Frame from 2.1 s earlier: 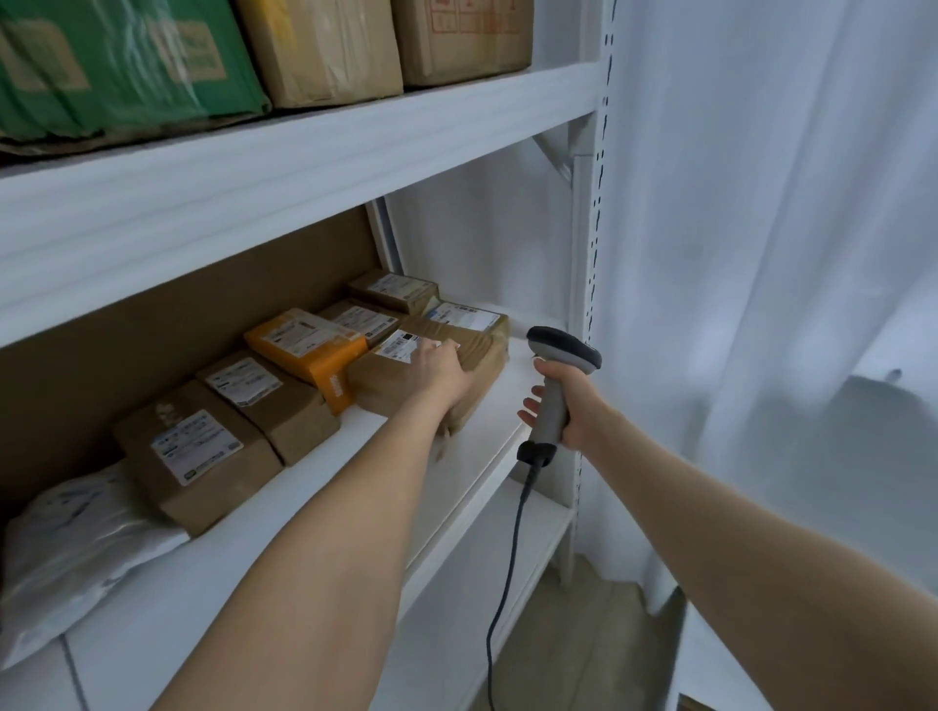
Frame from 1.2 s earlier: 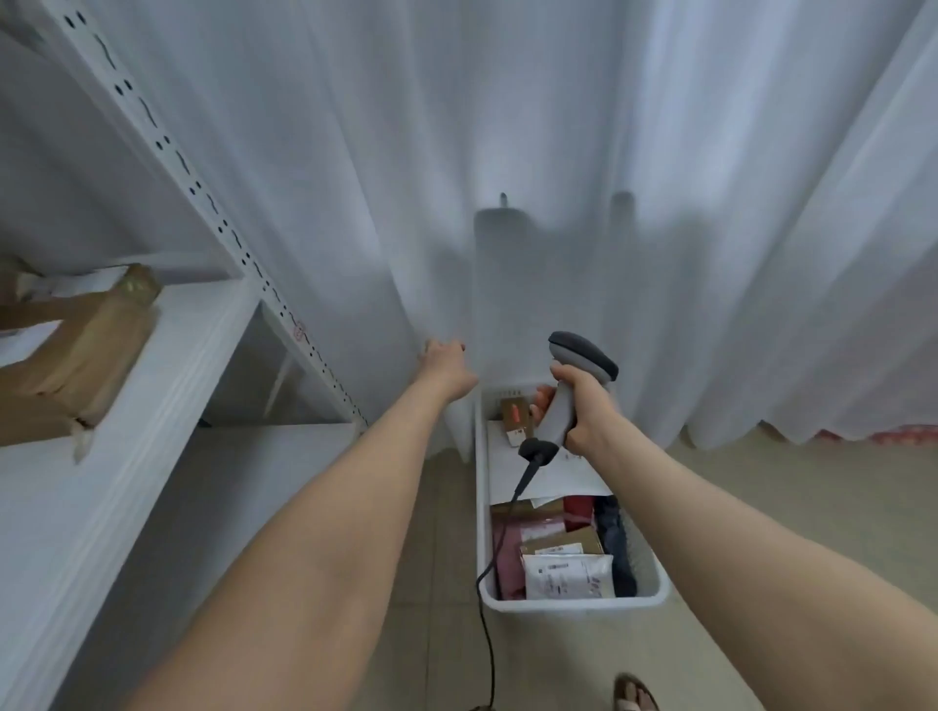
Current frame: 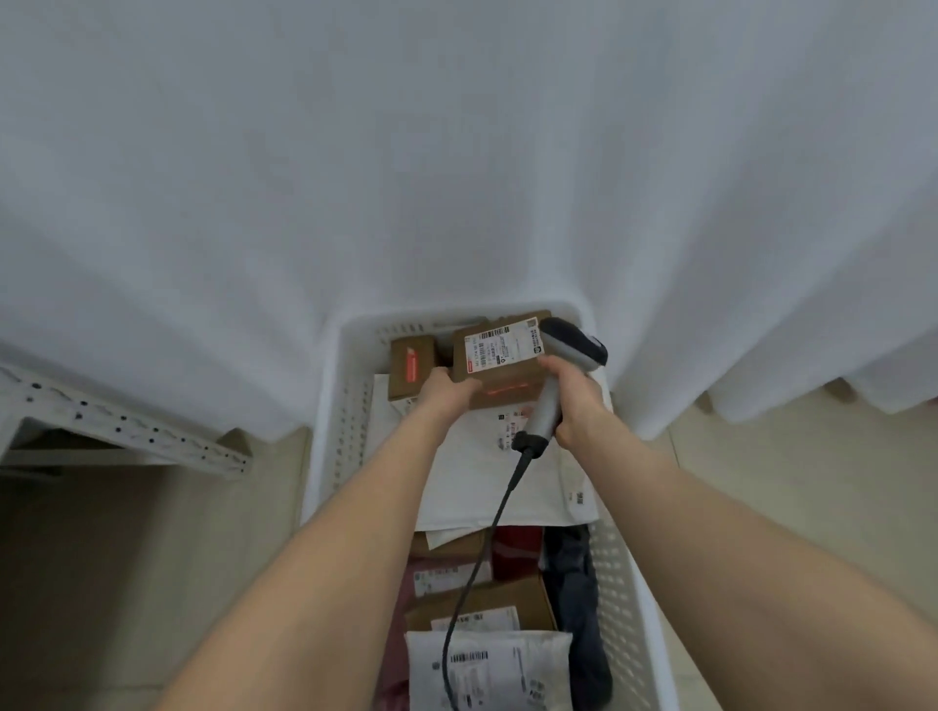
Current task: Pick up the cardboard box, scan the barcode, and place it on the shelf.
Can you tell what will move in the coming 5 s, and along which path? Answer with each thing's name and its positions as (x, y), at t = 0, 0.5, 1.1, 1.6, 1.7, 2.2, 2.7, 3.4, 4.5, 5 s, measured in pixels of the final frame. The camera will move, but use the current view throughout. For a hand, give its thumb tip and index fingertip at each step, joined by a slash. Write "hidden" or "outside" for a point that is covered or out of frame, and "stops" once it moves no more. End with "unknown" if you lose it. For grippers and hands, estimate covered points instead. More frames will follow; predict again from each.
gray and black barcode scanner: (555, 380) (550, 381) (537, 373) hidden hidden hidden hidden hidden hidden hidden
larger cardboard box with white label: (503, 361) (496, 371) (404, 344) hidden hidden hidden hidden hidden hidden hidden
left hand: (476, 382)/(453, 374) (477, 375)/(457, 381) (322, 313)/(302, 304) unknown
right hand: (533, 359)/(537, 366) (527, 364)/(539, 364) (481, 332)/(498, 353) unknown

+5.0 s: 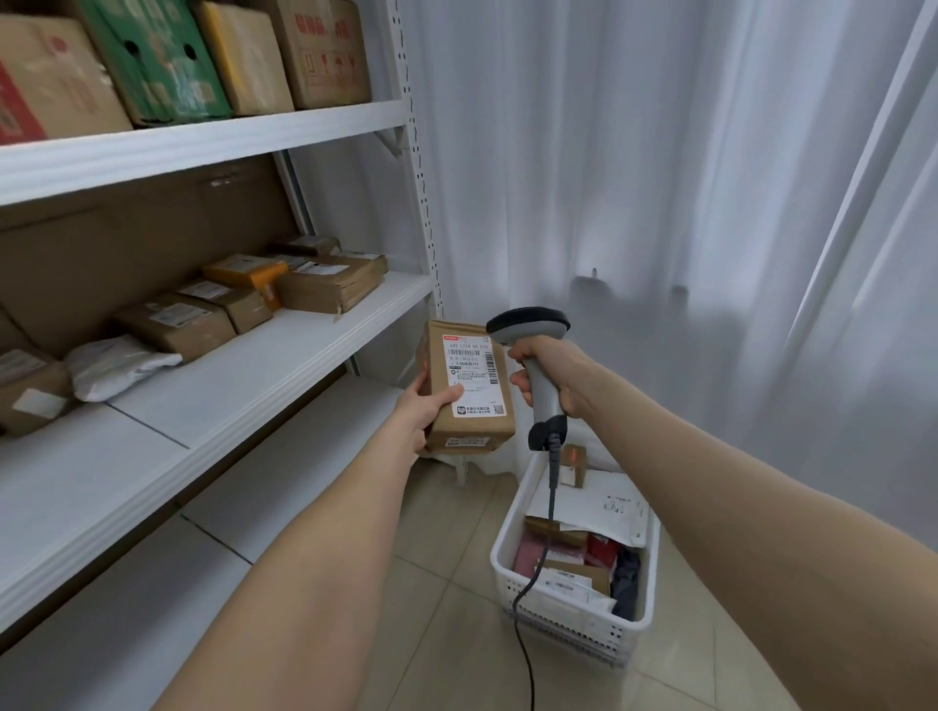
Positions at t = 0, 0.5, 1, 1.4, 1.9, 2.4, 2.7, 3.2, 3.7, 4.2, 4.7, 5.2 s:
gray and black barcode scanner: (539, 369) (409, 374) (329, 304) (339, 292) (347, 294) (363, 292) (432, 308) (586, 384) (627, 413) (621, 449) (611, 483) (618, 473)
larger cardboard box with white label: (466, 387) (329, 374) (268, 315) (288, 315) (298, 309) (296, 306) (288, 304) stops
left hand: (465, 390)/(440, 373) (308, 356)/(309, 382) (252, 297)/(252, 317) (272, 291)/(271, 315) (278, 290)/(258, 304) (287, 269)/(276, 263) (386, 291)/(381, 283) (539, 361)/(532, 350) (584, 397)/(577, 391) (589, 444)/(580, 438) (590, 466)/(566, 451) (584, 456)/(573, 454)
right hand: (511, 364)/(513, 362) (376, 358)/(389, 366) (302, 284)/(322, 297) (317, 278)/(332, 289) (328, 283)/(339, 293) (345, 278)/(354, 290) (416, 292)/(420, 299) (572, 367)/(570, 373) (617, 400)/(615, 403) (614, 438)/(613, 441) (604, 471)/(603, 477) (611, 462)/(609, 467)

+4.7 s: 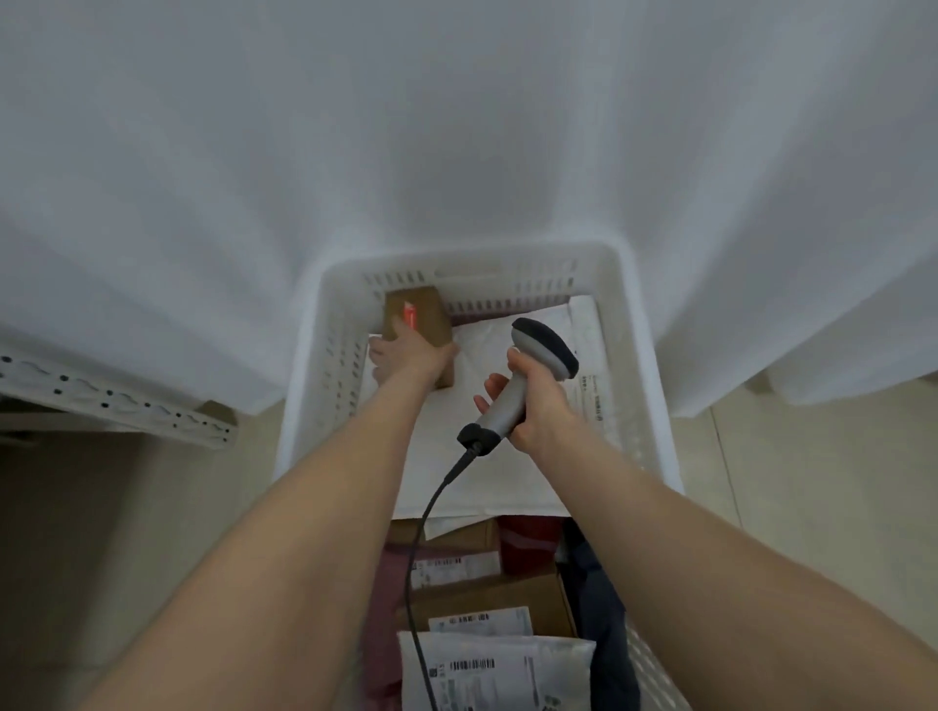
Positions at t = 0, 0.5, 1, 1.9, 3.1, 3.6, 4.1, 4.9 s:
gray and black barcode scanner: (522, 381) (541, 378) hidden hidden hidden hidden hidden hidden
small cardboard box with red tape: (419, 331) (442, 358) hidden hidden hidden hidden hidden hidden
left hand: (457, 342)/(391, 320) (428, 344)/(401, 339) unknown

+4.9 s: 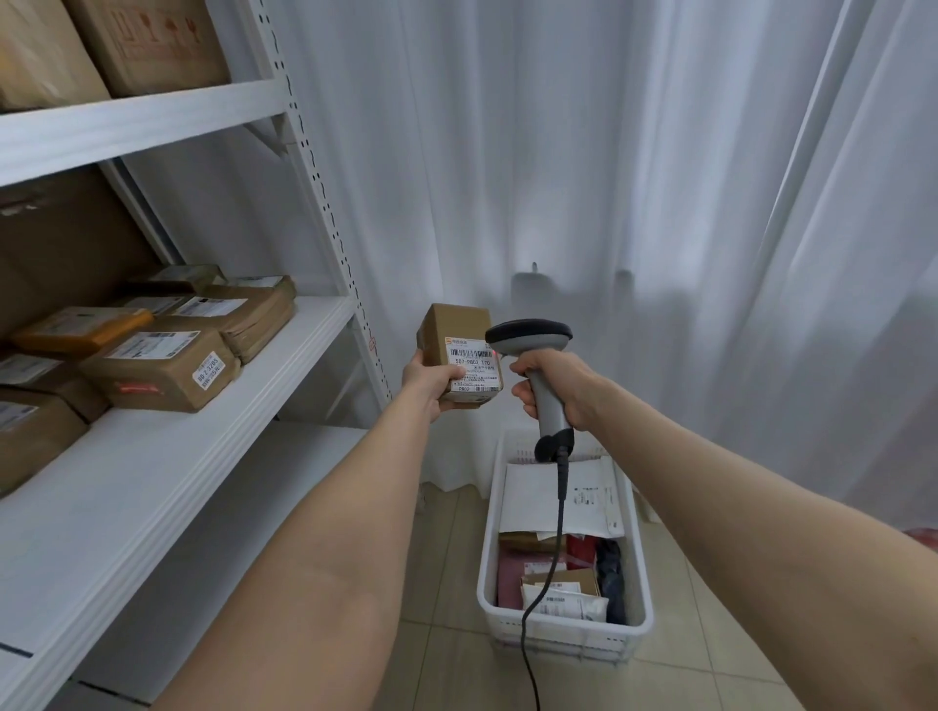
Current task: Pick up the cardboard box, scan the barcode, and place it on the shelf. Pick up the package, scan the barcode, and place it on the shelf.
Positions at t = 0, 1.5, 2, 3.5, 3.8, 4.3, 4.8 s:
gray and black barcode scanner: (541, 380) (502, 368) (478, 368) (193, 368) (192, 361) (228, 353) (405, 361)
small cardboard box with red tape: (460, 353) (428, 346) (401, 351) (109, 410) stops
left hand: (465, 375)/(446, 350) (431, 366)/(411, 343) (405, 372)/(383, 352) (105, 399)/(124, 414) (116, 408)/(121, 412) (108, 347)/(86, 341) (352, 343)/(345, 339)
right hand: (513, 373)/(513, 373) (473, 365)/(469, 364) (444, 359)/(444, 365) (159, 363)/(175, 367) (159, 355)/(173, 359) (195, 344)/(209, 348) (386, 344)/(389, 351)

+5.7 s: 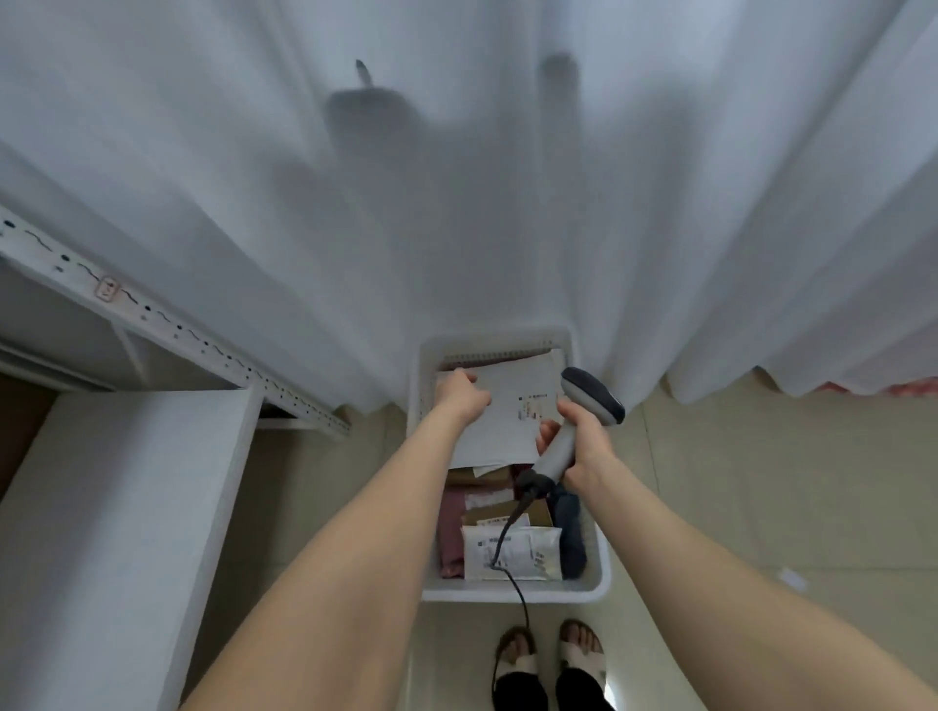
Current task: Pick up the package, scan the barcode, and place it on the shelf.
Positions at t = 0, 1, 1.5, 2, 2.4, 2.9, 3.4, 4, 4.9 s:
gray and black barcode scanner: (572, 427) (539, 454) (528, 413) (523, 350) (552, 317) (549, 344) (446, 393) (121, 626) (97, 627)
large white padded mailer: (504, 410) (501, 407) (490, 412) (481, 350) (433, 395) (379, 441) (240, 394) (273, 383) (280, 365)
left hand: (484, 397)/(472, 379) (496, 460)/(486, 444) (467, 417)/(479, 411) (446, 353)/(469, 349) (468, 374)/(471, 369) (62, 466)/(36, 505) outside outside outside
right hand: (550, 407)/(546, 418) (524, 446)/(531, 448) (509, 408)/(512, 405) (473, 332)/(496, 337) (488, 338)/(496, 328) (436, 460)/(453, 410) (393, 451)/(412, 431) (15, 643)/(30, 622) outside

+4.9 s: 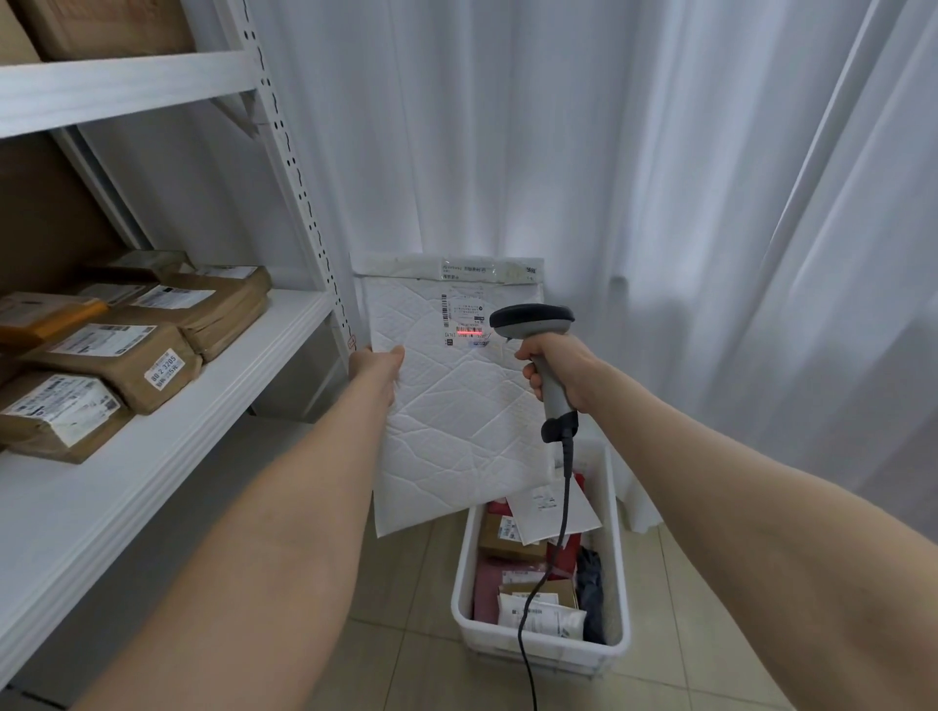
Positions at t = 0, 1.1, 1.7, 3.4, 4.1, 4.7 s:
gray and black barcode scanner: (545, 361) (514, 388) (492, 516) outside outside outside
large white padded mailer: (456, 391) (427, 414) (387, 482) outside outside outside
left hand: (401, 346)/(381, 350) (369, 365)/(360, 369) (290, 477)/(289, 481) outside outside outside
right hand: (520, 361)/(517, 355) (489, 386)/(489, 384) (457, 519)/(472, 514) outside outside outside

